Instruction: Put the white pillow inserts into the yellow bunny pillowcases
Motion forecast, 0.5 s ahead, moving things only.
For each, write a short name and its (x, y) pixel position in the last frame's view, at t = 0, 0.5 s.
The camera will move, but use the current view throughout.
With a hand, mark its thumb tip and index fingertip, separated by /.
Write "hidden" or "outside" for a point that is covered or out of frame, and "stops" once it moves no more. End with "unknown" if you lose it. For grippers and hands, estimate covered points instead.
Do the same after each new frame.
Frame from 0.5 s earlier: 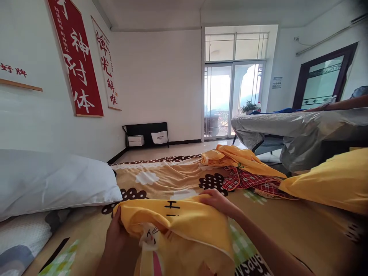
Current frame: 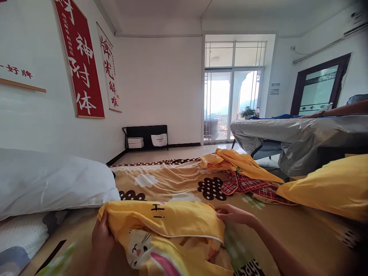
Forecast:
left hand: (110, 210)/(109, 204) (121, 212)/(118, 201)
right hand: (218, 209)/(221, 206) (217, 193)/(221, 195)

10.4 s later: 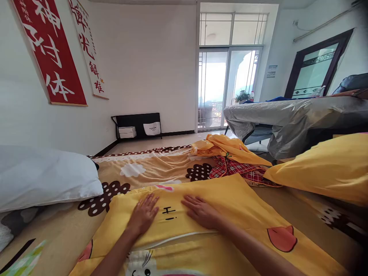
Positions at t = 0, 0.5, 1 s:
left hand: (157, 207)/(158, 196) (127, 198)/(125, 189) (133, 203)/(133, 194)
right hand: (186, 211)/(180, 201) (226, 187)/(226, 182) (191, 190)/(191, 183)

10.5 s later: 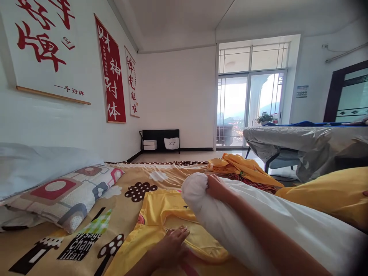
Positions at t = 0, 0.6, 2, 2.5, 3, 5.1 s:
yellow bunny pillowcase: (166, 226) (159, 227) (159, 213) (164, 206) (165, 216) (170, 213)
white pillow insert: (265, 226) (264, 233) (263, 234) (266, 231) hidden (271, 233)
left hand: (186, 250)/(191, 236) (173, 233)/(175, 224) (181, 205)/(181, 201) (191, 196)/(190, 196) (177, 201)/(179, 197) (199, 233)/(197, 241)
right hand: (209, 189)/(203, 187) (196, 213)/(192, 211) (182, 242)/(177, 232) (172, 238)/(165, 235) unknown

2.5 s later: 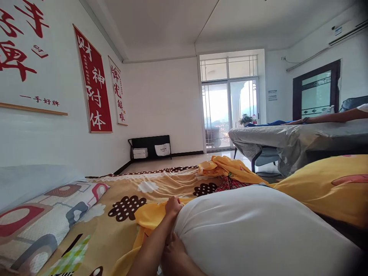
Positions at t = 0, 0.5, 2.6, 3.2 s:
yellow bunny pillowcase: (149, 222) (150, 235) (153, 232) (148, 230)
left hand: (181, 206)/(180, 205) (165, 214)/(167, 209) (187, 250)/(186, 260) (176, 244)/(174, 247)

